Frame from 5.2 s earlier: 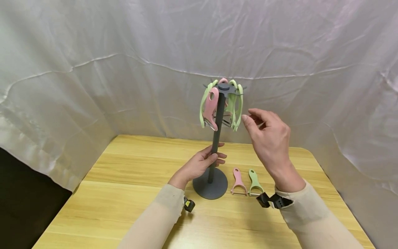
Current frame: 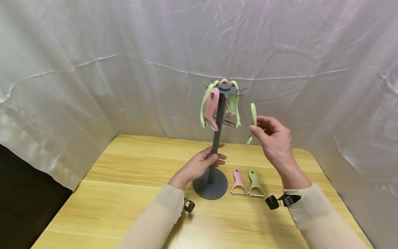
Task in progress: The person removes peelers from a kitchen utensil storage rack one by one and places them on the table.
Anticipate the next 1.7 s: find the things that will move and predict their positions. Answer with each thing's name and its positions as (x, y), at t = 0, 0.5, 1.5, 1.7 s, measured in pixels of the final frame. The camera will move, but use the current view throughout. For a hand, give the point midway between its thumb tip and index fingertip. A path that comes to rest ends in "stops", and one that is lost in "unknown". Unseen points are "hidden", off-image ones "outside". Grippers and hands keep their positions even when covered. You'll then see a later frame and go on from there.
light green peeler: (254, 124) (253, 136) (262, 160) (266, 164)
right hand: (253, 123) (253, 134) (263, 159) (267, 163)

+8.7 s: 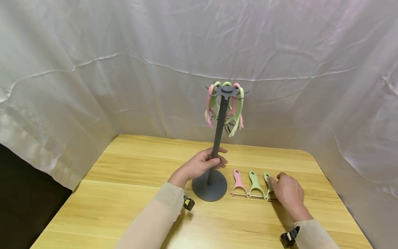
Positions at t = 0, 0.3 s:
right hand: (274, 178) (268, 169)

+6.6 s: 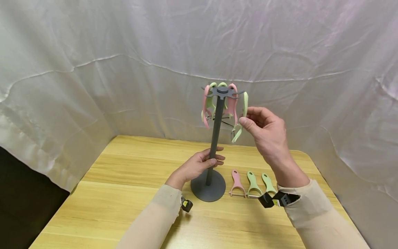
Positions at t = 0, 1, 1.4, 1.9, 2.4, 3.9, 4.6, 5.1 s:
light green peeler: (244, 118) (249, 130) (250, 136) (254, 146) (257, 153) (266, 162) (273, 172) (278, 179)
right hand: (242, 115) (247, 129) (249, 135) (253, 144) (257, 151) (266, 159) (274, 168) (278, 175)

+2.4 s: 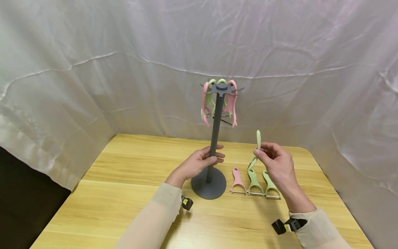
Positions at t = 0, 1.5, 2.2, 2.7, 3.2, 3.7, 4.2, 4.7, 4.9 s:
light green peeler: (257, 151) (267, 160) (274, 169) (278, 176) (286, 182) stops
right hand: (257, 148) (267, 156) (275, 165) (279, 172) (287, 178) (287, 181) (287, 184) stops

